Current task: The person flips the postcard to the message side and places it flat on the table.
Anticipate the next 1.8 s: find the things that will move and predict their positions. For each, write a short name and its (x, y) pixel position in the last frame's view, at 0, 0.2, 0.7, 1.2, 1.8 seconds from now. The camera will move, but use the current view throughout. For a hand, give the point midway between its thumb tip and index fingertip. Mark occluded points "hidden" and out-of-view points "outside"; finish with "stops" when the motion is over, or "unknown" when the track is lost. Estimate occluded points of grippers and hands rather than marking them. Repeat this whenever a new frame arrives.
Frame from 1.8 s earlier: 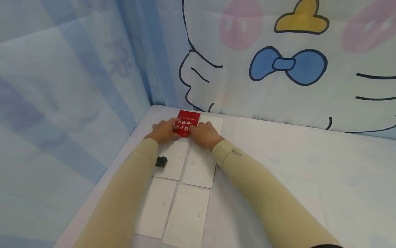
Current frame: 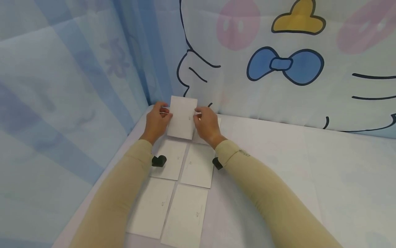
left hand: (172, 110) (174, 114) (176, 121) (175, 125) (176, 128)
right hand: (196, 113) (193, 116) (192, 125) (191, 127) (191, 130)

